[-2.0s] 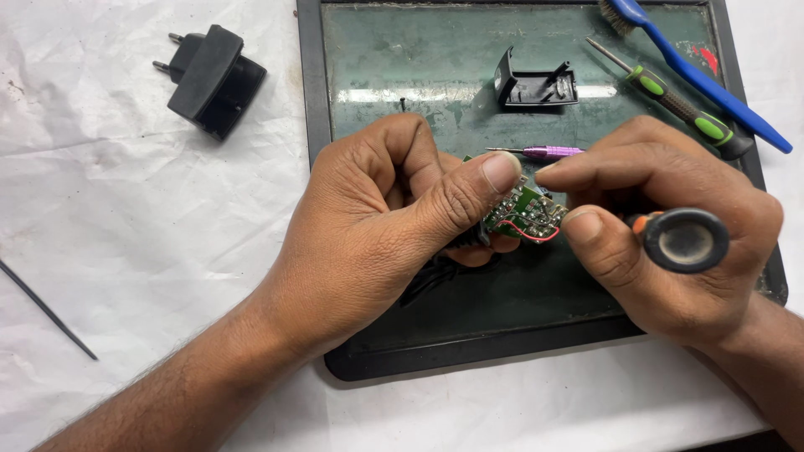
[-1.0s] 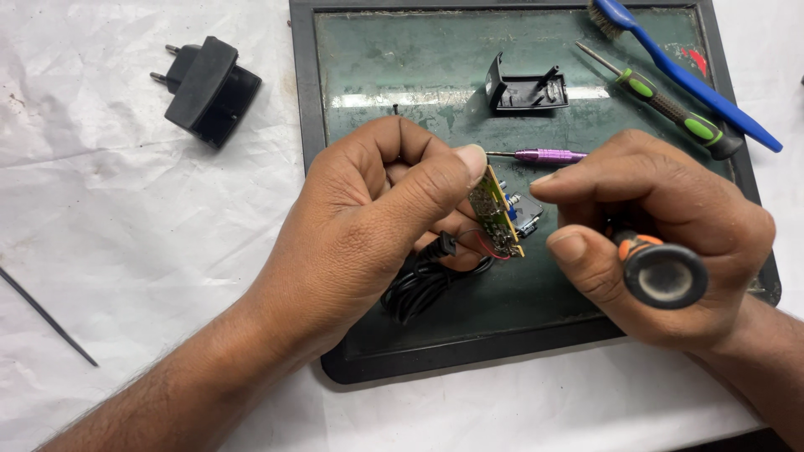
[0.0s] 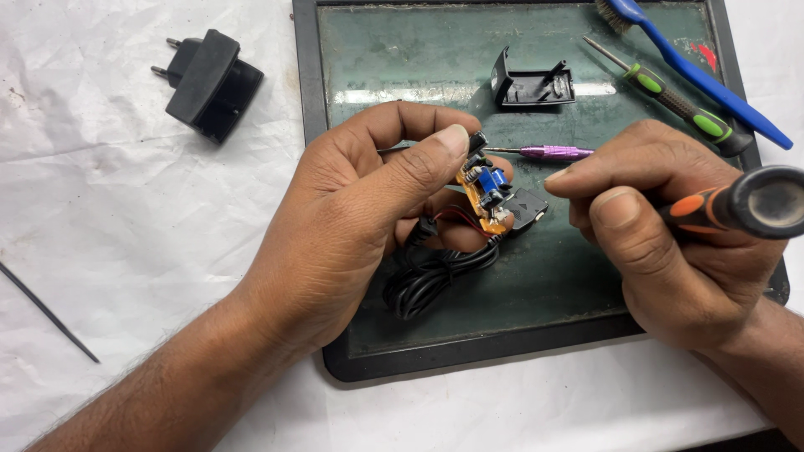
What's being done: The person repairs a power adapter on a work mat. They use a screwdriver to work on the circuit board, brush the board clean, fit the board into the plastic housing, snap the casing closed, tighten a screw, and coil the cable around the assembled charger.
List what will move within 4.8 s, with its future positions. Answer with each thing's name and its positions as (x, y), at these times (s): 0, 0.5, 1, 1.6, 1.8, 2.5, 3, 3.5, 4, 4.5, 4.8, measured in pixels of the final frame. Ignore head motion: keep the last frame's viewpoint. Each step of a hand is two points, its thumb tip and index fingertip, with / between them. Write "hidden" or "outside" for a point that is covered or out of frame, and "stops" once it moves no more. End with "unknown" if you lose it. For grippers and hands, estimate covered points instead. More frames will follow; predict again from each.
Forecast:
orange and black screwdriver: (697, 211) (642, 268) (655, 236) (719, 209) (703, 230) (691, 249) (688, 247) (685, 256) (705, 236) (688, 237) (724, 191)
left hand: (446, 134)/(474, 133) (459, 139)/(481, 138) (440, 140)/(467, 132) (446, 143)/(484, 120) (443, 141)/(482, 119) (447, 144)/(480, 118) (445, 142)/(480, 118) (442, 139)/(479, 114) (445, 143)/(482, 115) stops
right hand: (610, 198)/(572, 185) (564, 241)/(542, 204) (583, 225)/(545, 210) (712, 209)/(658, 183) (668, 216)/(641, 184) (632, 248)/(616, 207) (629, 248)/(607, 212) (621, 264)/(599, 221) (652, 235)/(626, 195) (631, 235)/(605, 196) (716, 210)/(650, 159)

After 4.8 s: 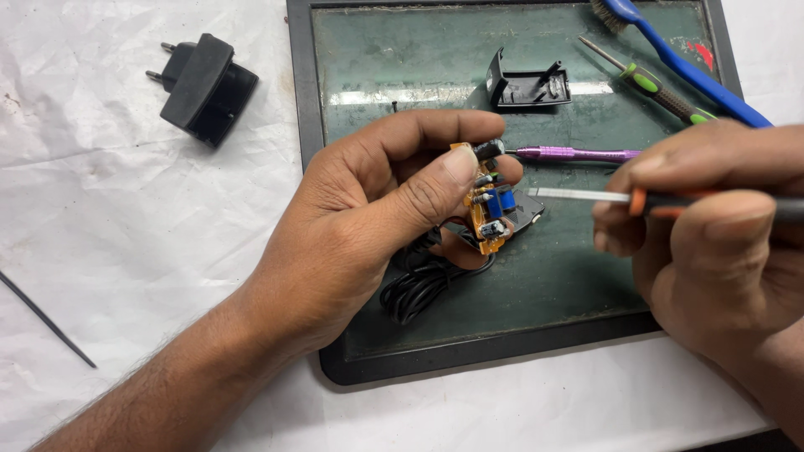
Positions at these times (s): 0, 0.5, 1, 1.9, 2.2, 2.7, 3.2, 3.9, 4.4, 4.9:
small circuit board with black cable: (489, 201) (498, 191) (511, 189) (519, 143) (519, 151) (514, 150) (514, 142) (511, 146) (500, 141) (500, 142)
orange and black screwdriver: (722, 207) (703, 220) (696, 245) (755, 190) (747, 180) (742, 184) (736, 178) (733, 183) (730, 198) (726, 192)
left hand: (459, 164)/(496, 128) (490, 195)/(526, 116) (497, 194)/(535, 123) (510, 159)/(549, 94) (514, 174)/(553, 111) (506, 157)/(548, 109) (505, 140)/(551, 103) (501, 142)/(544, 108) (475, 126)/(521, 85) (477, 131)/(524, 91)
right hand: (714, 225)/(651, 174) (615, 206)/(641, 150) (601, 226)/(614, 183) (647, 175)/(652, 129) (647, 172)/(648, 126) (642, 170)/(644, 133) (638, 169)/(640, 132) (638, 168)/(640, 140) (623, 189)/(620, 161) (622, 180)/(621, 153)

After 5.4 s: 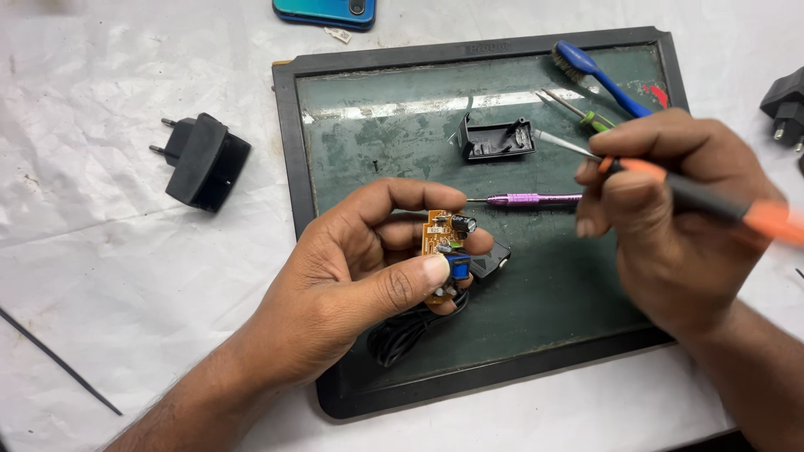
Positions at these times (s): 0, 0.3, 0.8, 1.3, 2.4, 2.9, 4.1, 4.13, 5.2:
small circuit board with black cable: (447, 254) (442, 258) (442, 264) (446, 262) (452, 263) (462, 272) (469, 288) (468, 288) (459, 276)
orange and black screwdriver: (678, 190) (667, 68) (584, 116) (562, 134) (557, 140) stops
blue toothbrush: (631, 103) (631, 103) (631, 103) (631, 103) (631, 103) (699, 100) (568, 216) (570, 213) (558, 220)
left hand: (437, 262)/(456, 204) (430, 267)/(445, 200) (438, 296)/(457, 206) (445, 326)/(456, 205) (446, 320)/(452, 210) (451, 330)/(470, 213) (457, 335)/(485, 236) (458, 335)/(486, 237) (446, 323)/(465, 216)
right hand: (631, 176)/(611, 162) (649, 86)/(616, 115) (579, 124)/(594, 115) (554, 145)/(579, 118) (659, 110)/(660, 88) (683, 112)/(676, 91) (544, 210)/(524, 218) (544, 210)/(524, 218) (521, 216)/(519, 206)

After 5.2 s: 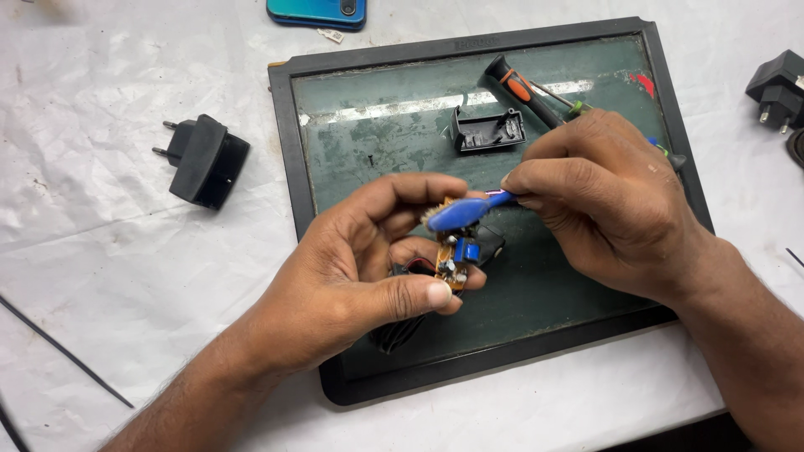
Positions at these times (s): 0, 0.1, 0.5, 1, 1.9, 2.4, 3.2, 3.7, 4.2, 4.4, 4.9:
small circuit board with black cable: (456, 247) (453, 238) (435, 219) (435, 222) (431, 211) (435, 223) (433, 222) (435, 206) (434, 205) (441, 214) (446, 245)
blue toothbrush: (546, 183) (542, 188) (555, 174) (542, 189) (536, 198) (548, 176) (540, 206) (550, 181) (559, 171) (614, 118) (653, 109)
left hand: (444, 291)/(460, 192) (445, 285)/(455, 187) (427, 262)/(431, 159) (437, 268)/(439, 166) (430, 266)/(440, 159) (434, 274)/(446, 165) (436, 264)/(443, 157) (429, 240)/(440, 151) (429, 253)/(438, 148) (435, 269)/(438, 154) (453, 308)/(445, 197)
right hand: (515, 191)/(511, 180) (520, 192)/(517, 178) (534, 178)/(538, 163) (510, 199)/(508, 187) (506, 212)/(510, 198) (521, 183)/(525, 174) (503, 216)/(510, 196) (510, 189)/(515, 170) (528, 176)/(531, 163) (604, 116)/(604, 114) (635, 101)/(632, 88)

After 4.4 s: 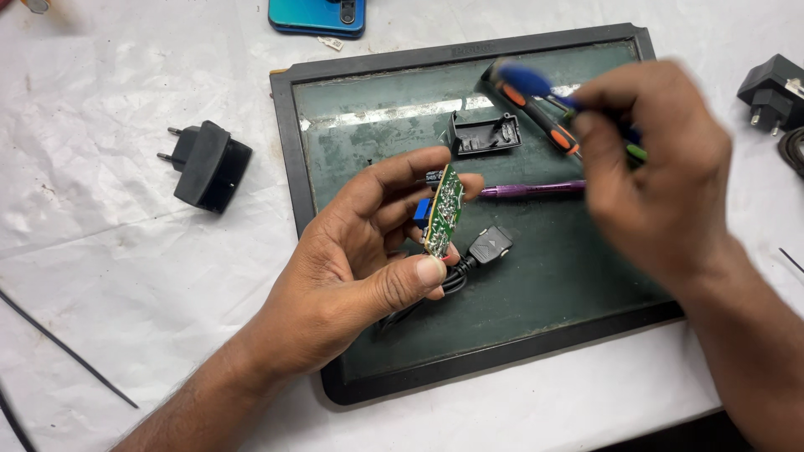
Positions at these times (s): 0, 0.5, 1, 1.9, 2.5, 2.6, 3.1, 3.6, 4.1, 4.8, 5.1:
small circuit board with black cable: (441, 213) (445, 244) (448, 255) (447, 244) (450, 244) (461, 235) (463, 242) (469, 243) (476, 248) stops
blue toothbrush: (603, 119) (636, 101) (630, 112) stops
left hand: (435, 266)/(437, 156) (453, 305)/(445, 197) (454, 309)/(448, 208) (462, 293)/(439, 200) (476, 306)/(441, 205) (462, 295)/(442, 199) (447, 277)/(446, 215) (455, 283)/(449, 221) (459, 286)/(454, 228) (459, 290)/(457, 235) (466, 305)/(452, 220)
right hand: (599, 119)/(598, 117) (629, 104)/(626, 92) (624, 93)/(620, 69) (473, 284)/(459, 212) (482, 272)/(460, 209) (498, 261)/(470, 202) (506, 255)/(462, 215) (509, 258)/(464, 221) (508, 260)/(467, 222) (512, 264)/(472, 225) (507, 258)/(471, 225)

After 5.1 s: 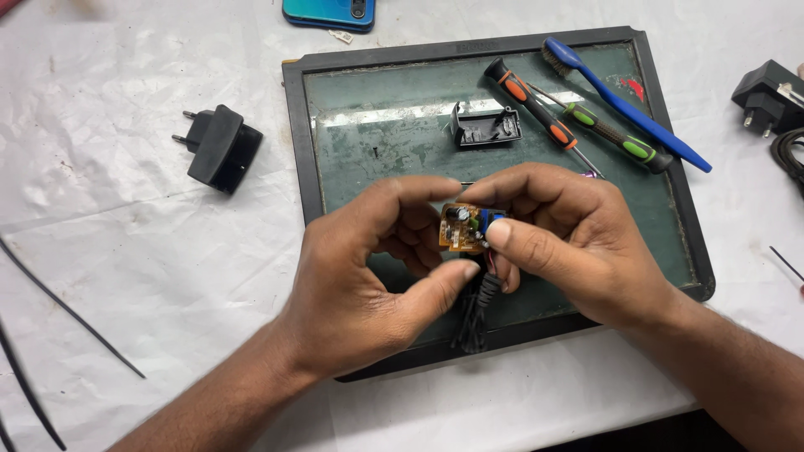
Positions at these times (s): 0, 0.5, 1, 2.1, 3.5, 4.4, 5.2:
small circuit board with black cable: (472, 227) (514, 190) (533, 170) (546, 164) (585, 187) (518, 172) (520, 177)
black two-pin adapter housing: (222, 149) (222, 149) (229, 142) (421, 201) (475, 244) (423, 210) (447, 202)
left hand: (465, 272)/(453, 190) (243, 122)/(171, 82) (243, 157)/(172, 114) (435, 237)/(420, 141) (455, 282)/(450, 225) (428, 244)/(401, 192) (471, 275)/(429, 144)
right hand: (503, 232)/(470, 203) (559, 189)/(510, 176) (582, 173)/(536, 149) (596, 174)/(504, 154) (624, 158)/(583, 207) (565, 203)/(530, 171) (562, 211)/(540, 175)

